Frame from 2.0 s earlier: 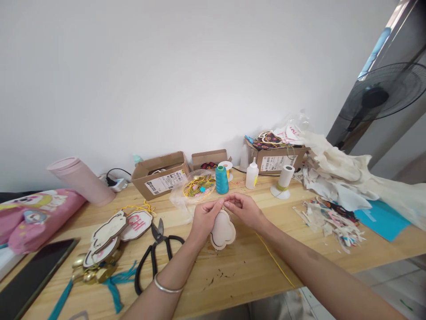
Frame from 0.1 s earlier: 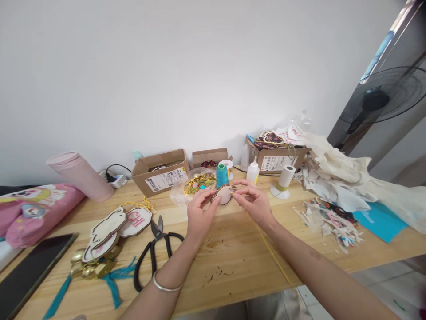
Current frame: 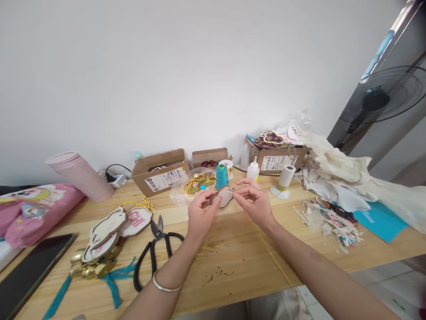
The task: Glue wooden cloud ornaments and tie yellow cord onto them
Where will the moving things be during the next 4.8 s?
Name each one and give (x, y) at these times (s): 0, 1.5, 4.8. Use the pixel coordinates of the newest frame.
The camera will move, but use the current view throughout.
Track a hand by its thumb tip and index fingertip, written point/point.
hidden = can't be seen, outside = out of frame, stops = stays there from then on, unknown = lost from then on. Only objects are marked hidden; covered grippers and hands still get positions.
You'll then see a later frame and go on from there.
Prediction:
long yellow cord: (270, 249) (260, 242) hidden
left hand: (220, 197)/(218, 193) (224, 202)/(229, 196) (232, 199)/(232, 194)

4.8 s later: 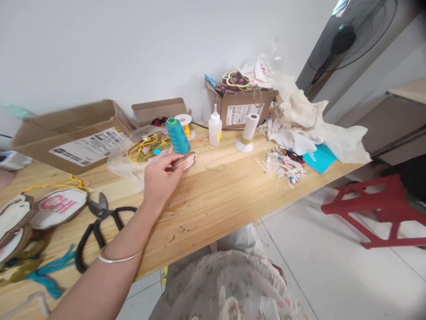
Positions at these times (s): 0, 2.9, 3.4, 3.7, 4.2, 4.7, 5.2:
plain white wooden cloud ornament: (184, 163) (188, 168) (184, 165) (177, 166) (177, 171) stops
long yellow cord: hidden hidden hidden (235, 226) (192, 160) (229, 214) (224, 193)
left hand: (186, 162)/(186, 157) (187, 164)/(191, 157) (176, 162)/(177, 154) (171, 162)/(164, 145) (162, 170)/(182, 180) (146, 157)/(160, 164) (172, 166)/(181, 167)

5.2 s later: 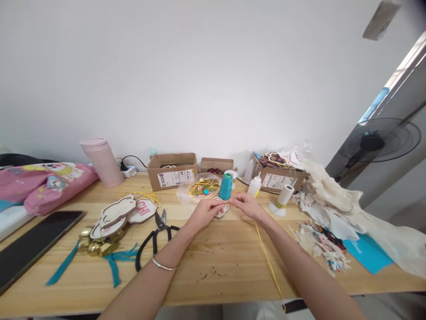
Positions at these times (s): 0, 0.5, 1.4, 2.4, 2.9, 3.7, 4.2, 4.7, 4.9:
plain white wooden cloud ornament: (222, 211) (220, 209) (222, 197) (223, 211) (222, 211) (222, 211) (222, 213) (225, 212) (222, 205)
long yellow cord: (262, 244) (264, 249) hidden (270, 259) (269, 259) (268, 258) (264, 253) (264, 250) (262, 233)
left hand: (225, 205)/(229, 208) (225, 217)/(222, 201) (220, 194)/(214, 180) (219, 195)/(231, 196) (220, 195)/(231, 196) (221, 197)/(231, 197) (227, 202)/(234, 205) (236, 213)/(240, 205) (232, 210)/(233, 197)
right hand: (228, 201)/(228, 208) (235, 196)/(233, 200) unknown

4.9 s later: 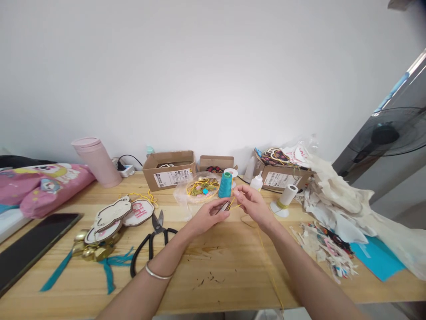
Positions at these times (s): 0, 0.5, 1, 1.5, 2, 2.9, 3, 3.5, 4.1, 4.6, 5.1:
plain white wooden cloud ornament: (220, 207) (209, 202) (211, 213) (207, 213) (206, 215) (207, 215) (205, 209) (210, 208) (210, 208) (210, 206) (211, 202)
long yellow cord: (261, 242) (254, 207) (272, 271) (245, 266) (247, 282) (230, 265) (215, 255) (213, 265) (211, 263) (221, 258) (225, 258)
left hand: (230, 213)/(232, 199) (216, 209)/(218, 193) (216, 221)/(220, 212) (214, 215)/(220, 228) (218, 236)/(215, 237) (214, 227)/(221, 228) (211, 222)/(217, 217) (215, 237)/(224, 223) (218, 223)/(224, 219) (218, 217)/(224, 218) (214, 214)/(214, 207)
right hand: (233, 192)/(234, 197) (255, 186)/(258, 192) (238, 222)/(233, 219) (219, 206)/(218, 208) unknown

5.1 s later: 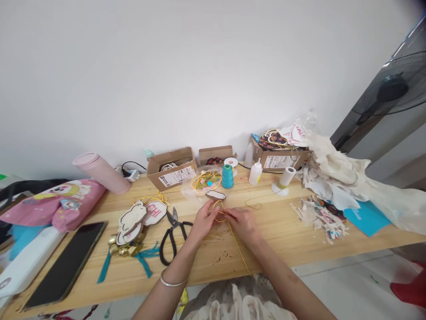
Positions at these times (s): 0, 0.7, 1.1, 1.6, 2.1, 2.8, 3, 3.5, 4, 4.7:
plain white wooden cloud ornament: (216, 195) (216, 201) (215, 201) (218, 201) (217, 204) (217, 193) (218, 197) (193, 171) (195, 169) (213, 179)
long yellow cord: (235, 239) (219, 248) (221, 253) (223, 261) (221, 257) (240, 250) (242, 240) (231, 232) (230, 233) (231, 239)
left hand: (220, 206)/(219, 198) (220, 210)/(219, 214) (220, 213)/(223, 215) (223, 225)/(228, 212) (223, 216)/(223, 222) (220, 201)/(225, 203) (223, 202)/(227, 202) (199, 174)/(200, 174) (203, 174)/(204, 173) (220, 186)/(221, 184)
right hand: (226, 215)/(220, 213) (255, 183)/(255, 185) (254, 195)/(251, 193) (227, 201)/(231, 213) (233, 197)/(235, 205) (238, 194)/(239, 203) (241, 188)/(242, 197) (251, 217)/(251, 221) (247, 229)/(246, 234) (226, 198)/(222, 198)

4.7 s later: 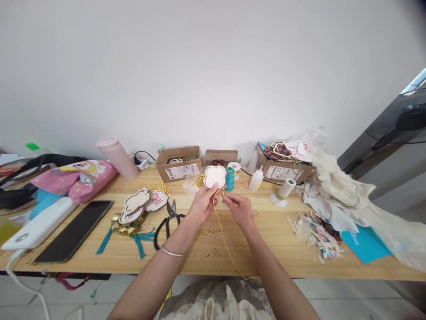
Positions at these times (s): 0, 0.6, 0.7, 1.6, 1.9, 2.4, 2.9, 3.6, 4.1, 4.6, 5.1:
plain white wooden cloud ornament: (214, 177) (213, 184) (213, 186) (211, 186) (215, 190) (217, 195) (218, 197) (217, 198) (217, 200) stops
long yellow cord: (223, 236) (228, 241) (228, 240) (235, 213) (232, 224) (248, 243) (248, 246) (237, 242) (278, 231) (237, 247) (237, 226)
left hand: (221, 185)/(222, 184) (218, 190)/(221, 189) (220, 193)/(220, 191) (214, 188)/(212, 184) (213, 195)/(213, 191) (222, 206)/(219, 204) (225, 208)/(224, 206) (224, 209)/(222, 203) (222, 211)/(219, 206) (215, 218)/(215, 214) (214, 219)/(212, 222)
right hand: (224, 197)/(220, 197) (220, 209)/(219, 208) (221, 209)/(218, 209) (236, 215)/(232, 216) (233, 225)/(232, 225) (226, 209)/(223, 212) (226, 204)/(226, 206) (226, 204)/(224, 206) unknown

